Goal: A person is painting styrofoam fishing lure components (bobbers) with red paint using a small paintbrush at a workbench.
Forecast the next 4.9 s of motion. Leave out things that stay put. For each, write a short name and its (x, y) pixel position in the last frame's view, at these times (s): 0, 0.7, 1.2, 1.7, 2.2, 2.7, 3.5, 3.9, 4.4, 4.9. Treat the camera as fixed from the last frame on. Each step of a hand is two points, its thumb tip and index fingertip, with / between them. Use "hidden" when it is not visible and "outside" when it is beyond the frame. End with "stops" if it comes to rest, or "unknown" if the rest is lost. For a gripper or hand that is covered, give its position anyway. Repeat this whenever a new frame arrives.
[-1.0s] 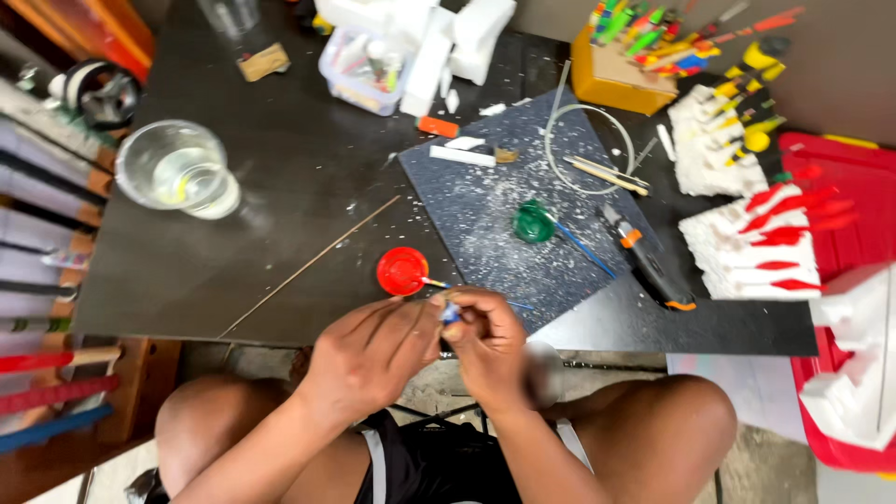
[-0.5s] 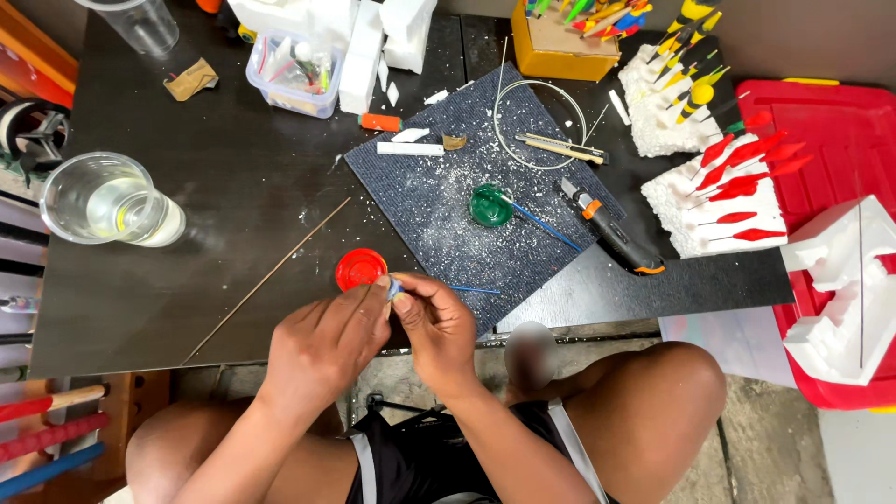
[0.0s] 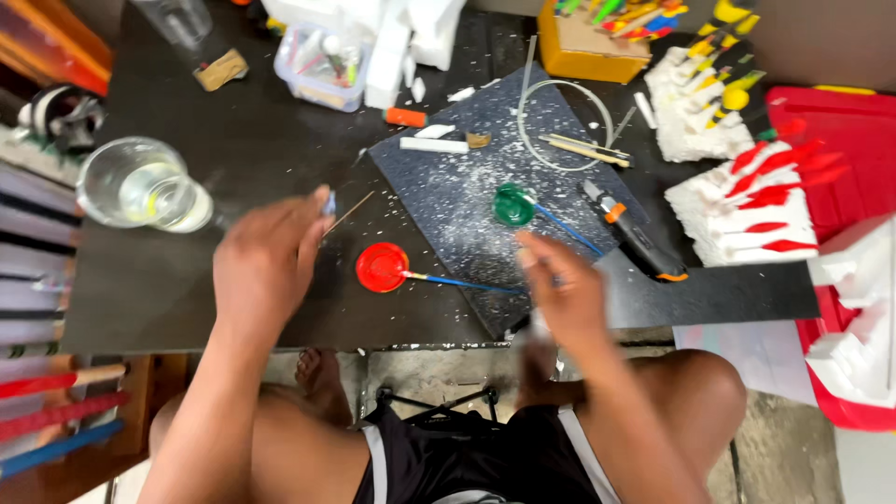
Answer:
strip of small paint pots: (326, 206) (277, 199) stops
red paint cap: (382, 267) (382, 267) (384, 267) (360, 197) (359, 180) (353, 169) (363, 166) stops
blue paintbrush with red tip: (459, 283) (459, 283) (448, 281) (416, 211) (416, 174) (415, 170) (436, 166) stops
blue paintbrush with green tip: (563, 227) (563, 227) (563, 227) (563, 227) hidden hidden (559, 215) (582, 215) (579, 229) (591, 237)
left hand: (331, 220)/(326, 204) (385, 238)/(367, 185) (391, 297)/(384, 214) (375, 219)/(348, 138) (379, 199)/(343, 120) (385, 195)/(330, 110) (450, 244)/(417, 271) (521, 236)/(498, 163) (512, 227)/(501, 162) (514, 228)/(513, 172)
right hand: (525, 259)/(521, 235) (545, 261)/(553, 242) (473, 290)/(474, 280) (455, 206)/(463, 207) (449, 169)/(458, 169) (445, 164)/(448, 152) (566, 237)/(569, 217) (596, 236)/(583, 217) (607, 283)/(578, 235) (591, 243)/(573, 228)

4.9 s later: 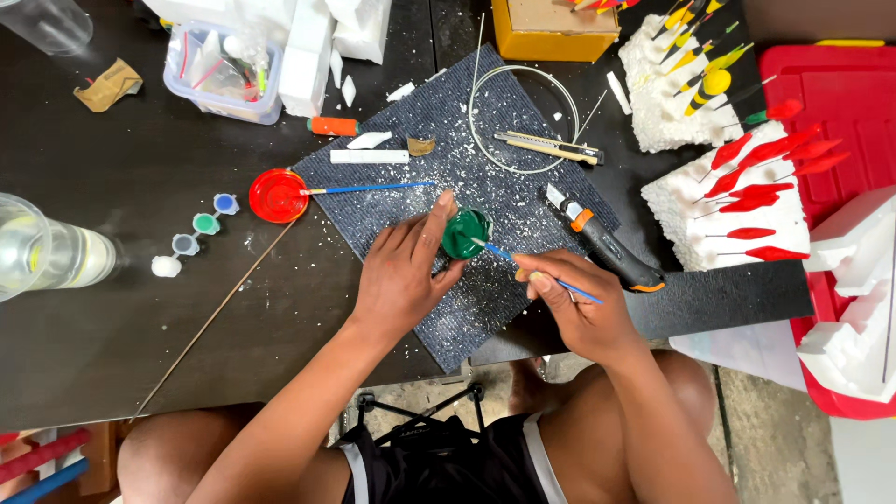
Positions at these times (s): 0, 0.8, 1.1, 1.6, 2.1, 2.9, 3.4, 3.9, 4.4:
blue paintbrush with green tip: (538, 272) (541, 272) (535, 266) (548, 248) (525, 244) (510, 249) stops
green paint cap: (465, 234) (462, 235) (461, 236) (464, 236) (453, 245) (437, 247) stops
left hand: (460, 252)/(446, 196) (465, 253)/(452, 198) (465, 253)/(454, 199) (466, 257)/(452, 201) (458, 269)/(434, 202) (451, 277)/(414, 206) (453, 280)/(415, 206) (452, 283)/(414, 207) (447, 286)/(400, 210)
right hand: (539, 277)/(519, 259) (539, 273)/(518, 269) (536, 262)/(514, 264) (551, 240)/(526, 240) (534, 236)/(518, 237) (536, 242)/(498, 255) (535, 242)/(500, 254) (529, 250)/(500, 257) (530, 253)/(500, 254)

